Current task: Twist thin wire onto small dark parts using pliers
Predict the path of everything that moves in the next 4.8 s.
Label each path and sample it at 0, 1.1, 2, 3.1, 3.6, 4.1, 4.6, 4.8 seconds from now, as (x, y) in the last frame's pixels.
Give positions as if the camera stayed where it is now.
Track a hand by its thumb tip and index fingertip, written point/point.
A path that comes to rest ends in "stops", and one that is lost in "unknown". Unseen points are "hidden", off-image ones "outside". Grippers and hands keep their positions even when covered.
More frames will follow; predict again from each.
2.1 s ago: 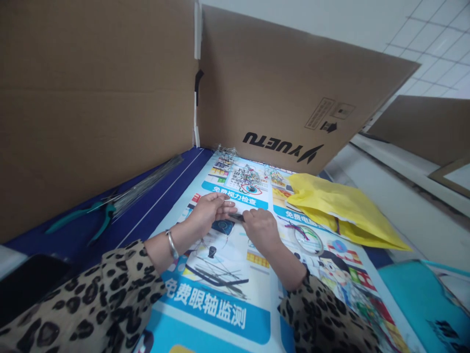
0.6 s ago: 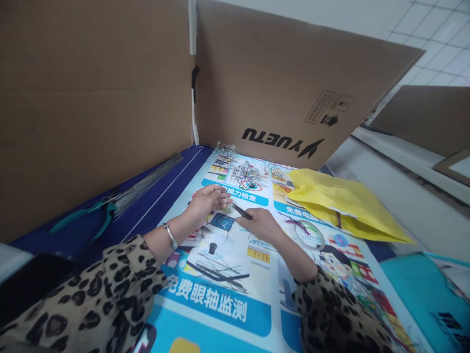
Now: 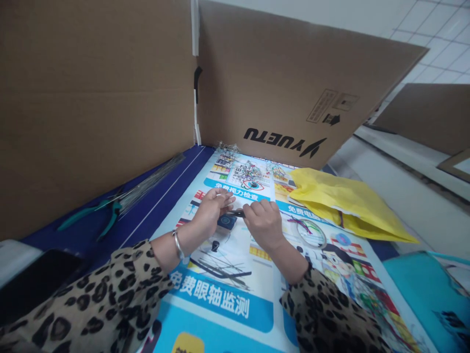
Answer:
yellow-handled needle-nose pliers: (241, 213) (241, 213) (241, 214) (243, 220) (245, 223) (249, 217) (251, 222) (249, 222)
thin silver wire piece: (228, 206) (237, 206) (237, 207) (235, 212) (235, 215) (237, 208) (237, 212) (233, 216)
left hand: (231, 194)/(228, 193) (235, 200)/(237, 195) (235, 201)/(238, 197) (240, 204)/(247, 203) (239, 205)/(245, 204) (239, 204)/(246, 199) (235, 211)/(239, 207) (233, 219)/(234, 220)
right hand: (246, 210)/(248, 212) (247, 209)/(247, 211) (246, 209)/(246, 210) (236, 222)/(242, 224) (239, 232)/(244, 236) (242, 220)/(248, 226) (249, 223)/(254, 224) (255, 227)/(255, 226)

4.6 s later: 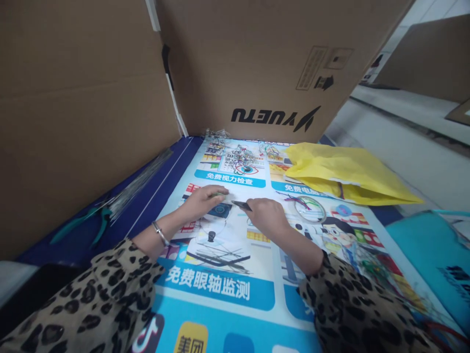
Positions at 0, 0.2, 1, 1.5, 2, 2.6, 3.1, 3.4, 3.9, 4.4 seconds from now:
yellow-handled needle-nose pliers: (246, 207) (245, 208) (248, 202) (257, 196) (255, 196) (256, 197) (255, 200) (272, 181) (262, 188) (250, 197)
left hand: (226, 199)/(230, 194) (226, 208)/(227, 208) (226, 198)/(223, 205) (224, 190)/(221, 198) (229, 194)/(226, 201) (233, 202)/(235, 205) (228, 199)/(230, 203) (226, 196)/(228, 199) stops
right hand: (244, 208)/(250, 209) (250, 211)/(251, 210) (253, 206)/(254, 205) (251, 195)/(255, 195) (254, 197)/(257, 197) (250, 197)/(256, 201) (248, 202)/(255, 207) (260, 179)/(253, 183) (252, 190)/(255, 190) (252, 201)/(253, 196)

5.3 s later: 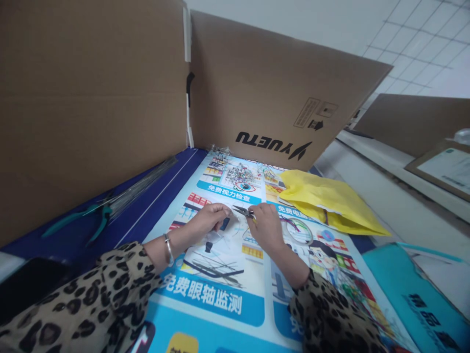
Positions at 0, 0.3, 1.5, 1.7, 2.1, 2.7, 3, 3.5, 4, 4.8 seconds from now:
left hand: (231, 213)/(231, 218) (231, 212)/(231, 219) (231, 215)/(228, 220) (231, 215)/(228, 220) (229, 216)/(228, 220) (230, 215)/(228, 221) (228, 217)/(227, 221) (228, 217)/(227, 220) (225, 209)/(225, 210) (230, 214)/(228, 217)
right hand: (249, 216)/(249, 211) (249, 217)/(248, 210) (250, 220)/(253, 217) (249, 221)/(253, 218) (249, 222)/(252, 219) (250, 221)/(254, 218) (250, 222)/(253, 219) (249, 222)/(251, 220) (246, 213)/(248, 219) (243, 220)/(238, 216)

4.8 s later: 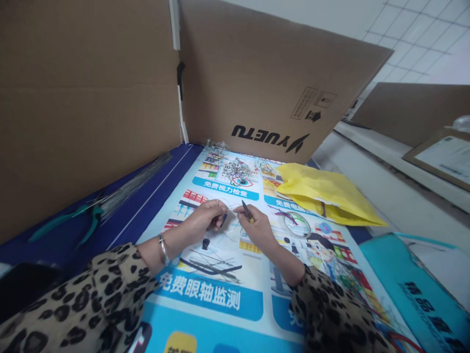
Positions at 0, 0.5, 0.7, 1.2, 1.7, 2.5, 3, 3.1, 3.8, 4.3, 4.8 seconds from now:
left hand: (227, 210)/(224, 213) (225, 209)/(223, 212) (223, 207)/(222, 209) (222, 205)/(221, 208) (222, 205)/(221, 208) (226, 206)/(228, 201) (227, 208)/(226, 208) (227, 209)/(225, 209) (228, 216)/(219, 211) stops
right hand: (240, 215)/(235, 212) (242, 217)/(237, 215) (247, 213)/(242, 211) (249, 213)/(247, 208) (248, 214)/(248, 214) (244, 218)/(247, 219) (243, 219)/(244, 219) stops

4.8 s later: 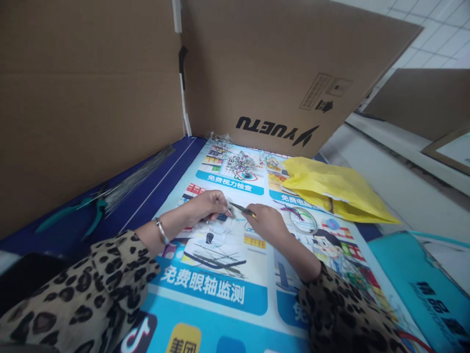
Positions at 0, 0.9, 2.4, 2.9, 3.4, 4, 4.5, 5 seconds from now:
left hand: (231, 209)/(224, 206) (228, 203)/(227, 206) (235, 207)/(231, 210) (232, 207)/(231, 212) (230, 204)/(228, 208) (230, 199)/(228, 203) (230, 207)/(226, 211) (230, 210)/(228, 214)

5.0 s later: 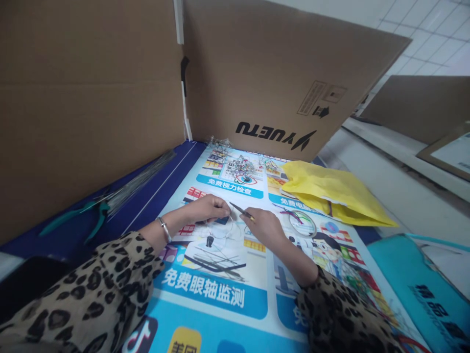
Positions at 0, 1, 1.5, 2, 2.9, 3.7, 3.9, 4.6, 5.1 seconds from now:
right hand: (243, 215)/(246, 219) (249, 220)/(252, 217) (254, 217)/(254, 216) (254, 217)/(254, 216) (253, 215)/(254, 215) (255, 214)/(253, 216) (255, 217)/(253, 217) (256, 215)/(258, 212) (262, 211)/(261, 212)

